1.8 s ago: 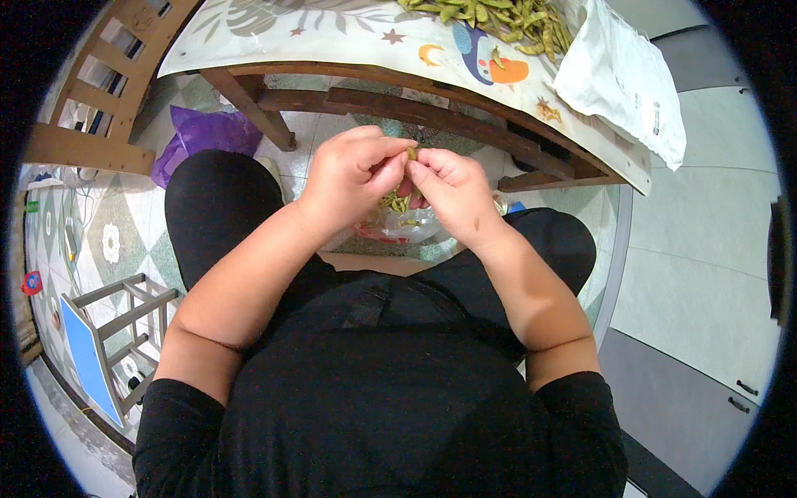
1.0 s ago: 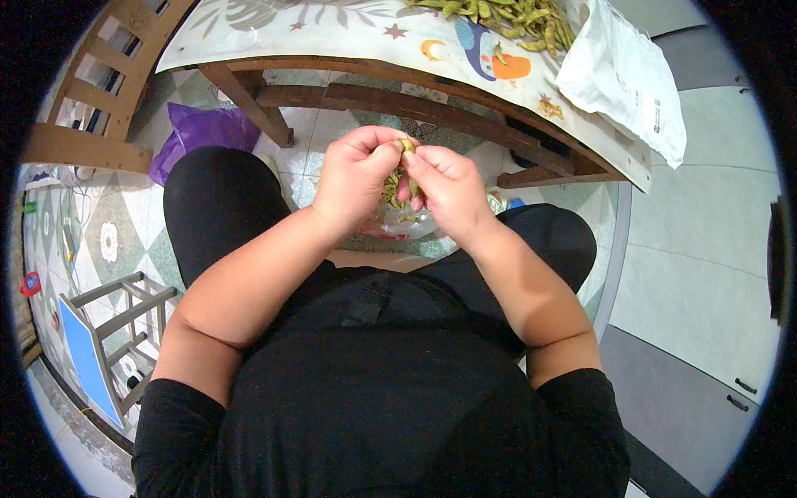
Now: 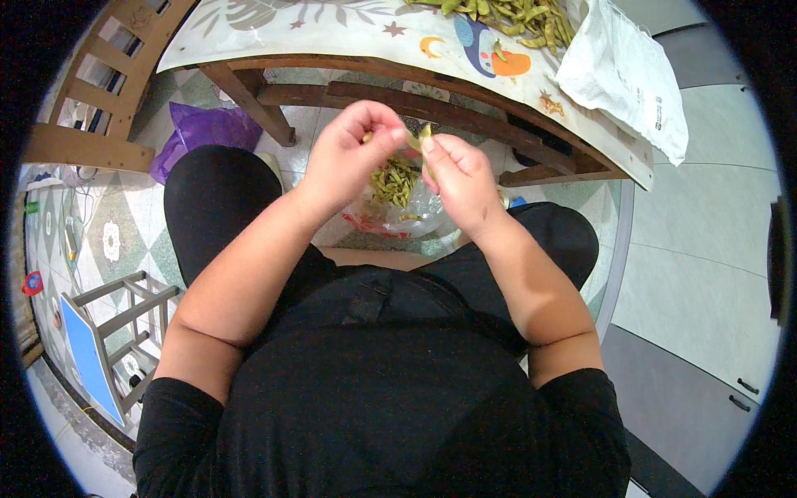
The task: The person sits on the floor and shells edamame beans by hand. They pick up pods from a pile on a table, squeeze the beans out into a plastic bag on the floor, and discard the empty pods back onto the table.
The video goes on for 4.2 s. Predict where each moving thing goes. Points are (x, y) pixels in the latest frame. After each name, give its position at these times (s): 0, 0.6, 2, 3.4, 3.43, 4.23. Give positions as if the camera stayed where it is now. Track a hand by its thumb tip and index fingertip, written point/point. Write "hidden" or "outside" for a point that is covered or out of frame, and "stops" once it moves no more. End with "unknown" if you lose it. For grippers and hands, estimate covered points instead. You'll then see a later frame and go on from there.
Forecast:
green edamame pod: (425, 142) (411, 134) (402, 138) (404, 142) (404, 142) (423, 126)
left hand: (404, 137)/(398, 127) (408, 142)/(411, 146) (388, 135)/(399, 142) (397, 143)/(407, 148) (398, 144)/(407, 147) (376, 136)/(394, 135)
right hand: (427, 142)/(413, 162) (420, 139)/(411, 119) (404, 156)/(405, 165) (413, 145)/(412, 150) (413, 145)/(412, 150) (427, 138)/(429, 132)

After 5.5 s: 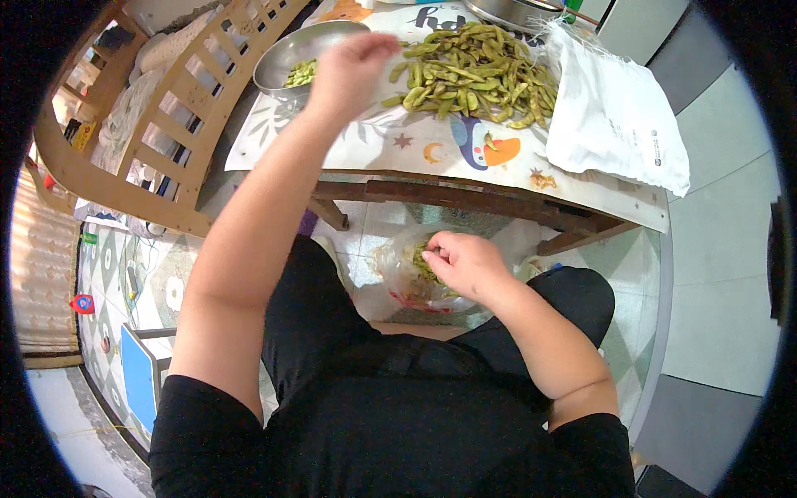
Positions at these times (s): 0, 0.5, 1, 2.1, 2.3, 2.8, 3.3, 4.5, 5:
green edamame pod: (392, 102) (411, 132) (432, 223) (429, 239) (427, 239) (413, 221) (421, 223) (429, 231) (432, 233)
left hand: (381, 52)/(386, 44) (404, 143)/(400, 133) (422, 230)/(423, 216) (424, 244)/(427, 234) (423, 242)/(427, 230) (404, 215)/(415, 209) (416, 223)/(424, 218) (425, 241)/(430, 227) (408, 221)/(409, 214)
right hand: (429, 257)/(437, 252) (437, 238)/(436, 237) (452, 225)/(439, 216) (435, 235)/(431, 246) (435, 232)/(427, 245) (429, 241)/(427, 246) (442, 233)/(443, 233) (437, 234)/(434, 242) (433, 238)/(437, 241)

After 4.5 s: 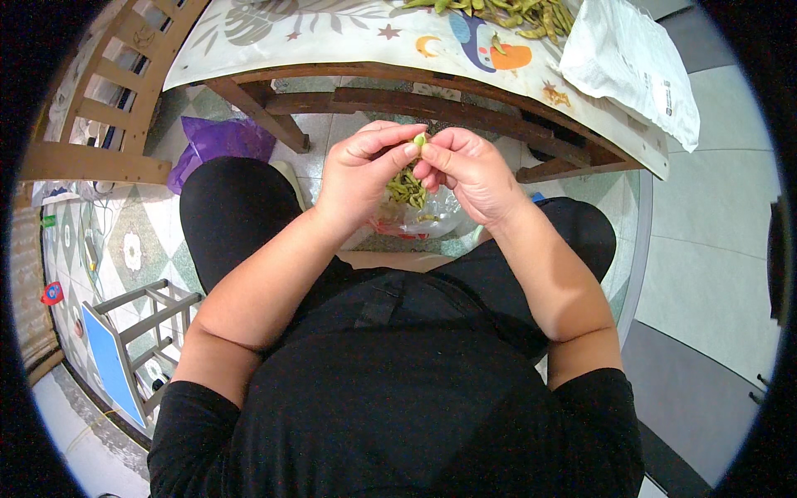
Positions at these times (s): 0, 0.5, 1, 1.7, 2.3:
green edamame pod: hidden hidden hidden (444, 1) (445, 110)
left hand: (413, 152)/(420, 135) (392, 129)/(392, 121) (411, 155)/(419, 156) (411, 149)/(410, 165) (421, 156)/(424, 146)
right hand: (430, 144)/(425, 154) (421, 150)/(425, 154) (436, 152)/(446, 148) (457, 5)/outside (458, 117)/(450, 105)

